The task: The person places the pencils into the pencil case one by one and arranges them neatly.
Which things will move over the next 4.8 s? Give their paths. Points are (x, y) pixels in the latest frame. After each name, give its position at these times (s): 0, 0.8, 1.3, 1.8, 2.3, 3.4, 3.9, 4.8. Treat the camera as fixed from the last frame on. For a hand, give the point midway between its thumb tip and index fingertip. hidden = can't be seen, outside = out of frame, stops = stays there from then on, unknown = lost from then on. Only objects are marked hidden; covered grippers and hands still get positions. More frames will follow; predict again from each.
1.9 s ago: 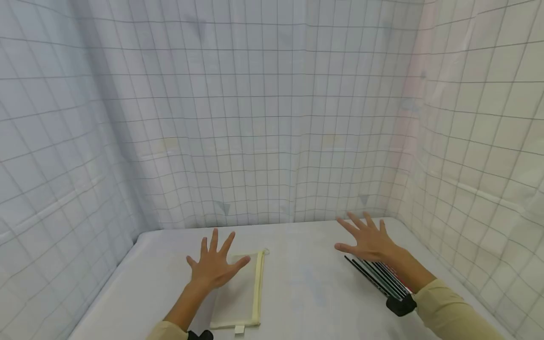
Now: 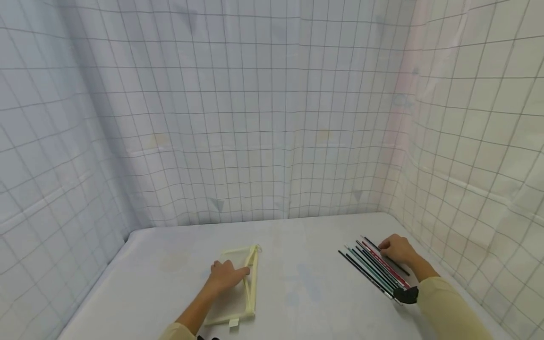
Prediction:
black pencil: (387, 257) (363, 246) (337, 249) (311, 257) (293, 267) (259, 278) (251, 281) (241, 286)
right hand: (372, 250) (349, 240) (324, 242) (299, 250) (280, 260) (248, 272) (241, 270) (249, 266)

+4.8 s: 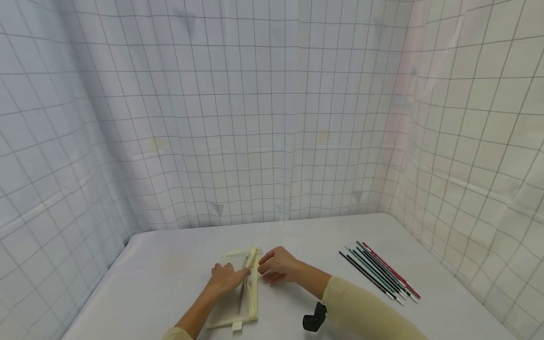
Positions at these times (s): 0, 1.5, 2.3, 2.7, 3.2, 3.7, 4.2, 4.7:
right hand: (249, 268) (287, 253) (316, 241) (328, 238) (348, 238) (367, 247) (368, 254) (368, 254)

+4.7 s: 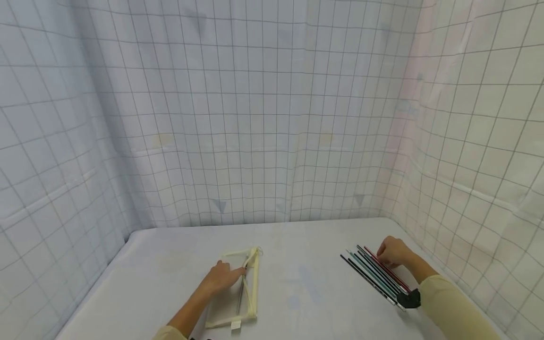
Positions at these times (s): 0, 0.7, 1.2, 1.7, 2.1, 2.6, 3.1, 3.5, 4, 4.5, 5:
red pencil with white eraser: (391, 272) (393, 266) (365, 256) (336, 255) (317, 257) (297, 264) (285, 272) (273, 281) (255, 283) (248, 282) (239, 287)
right hand: (369, 258) (370, 254) (348, 244) (320, 241) (304, 243) (283, 250) (269, 258) (257, 266) (243, 266) (238, 265) (236, 265)

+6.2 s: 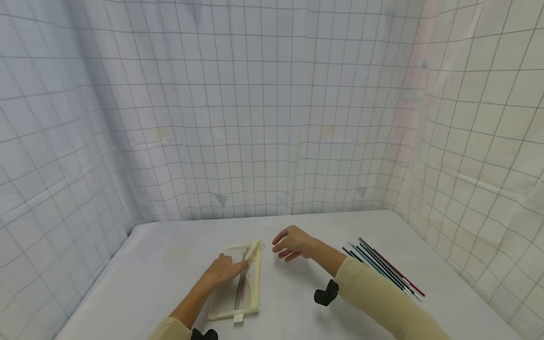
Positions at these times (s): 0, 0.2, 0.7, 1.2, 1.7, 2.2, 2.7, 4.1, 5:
red pencil: (398, 270) (398, 270) (398, 270) (398, 270) (398, 270) (398, 270) (398, 270) (389, 259) (324, 258)
right hand: (265, 247) (270, 245) (283, 242) (301, 241) (321, 239) (344, 235) (369, 242) (365, 241) (306, 240)

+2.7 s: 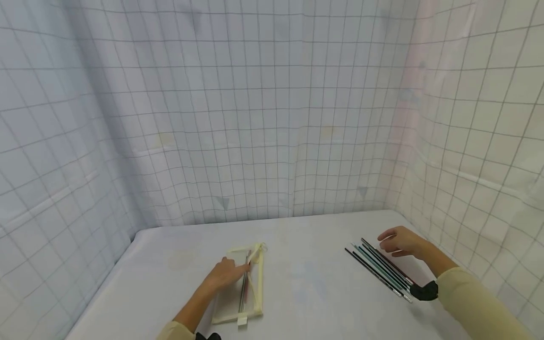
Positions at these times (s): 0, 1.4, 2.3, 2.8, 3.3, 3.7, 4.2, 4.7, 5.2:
red pencil: (400, 271) (392, 259) (327, 259) (309, 261) (284, 277) (266, 280) (245, 282) stops
right hand: (371, 243) (368, 241) (308, 242) (292, 246) (264, 262) (249, 265) (242, 263) (244, 258) (257, 251)

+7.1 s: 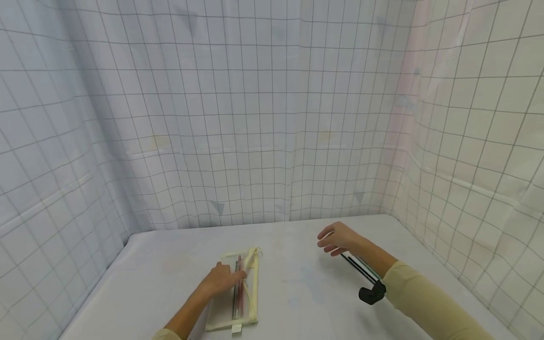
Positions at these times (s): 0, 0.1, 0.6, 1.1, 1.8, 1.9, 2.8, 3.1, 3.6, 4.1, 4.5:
dark green pencil: (386, 271) (386, 271) (386, 271) (386, 271) (386, 271) (386, 271) (387, 270) (386, 268) (378, 257) (356, 252) (337, 252)
right hand: (309, 241) (311, 241) (327, 237) (346, 239) (364, 252) (364, 253) (364, 255) (363, 252) (358, 242) (338, 238) (321, 239)

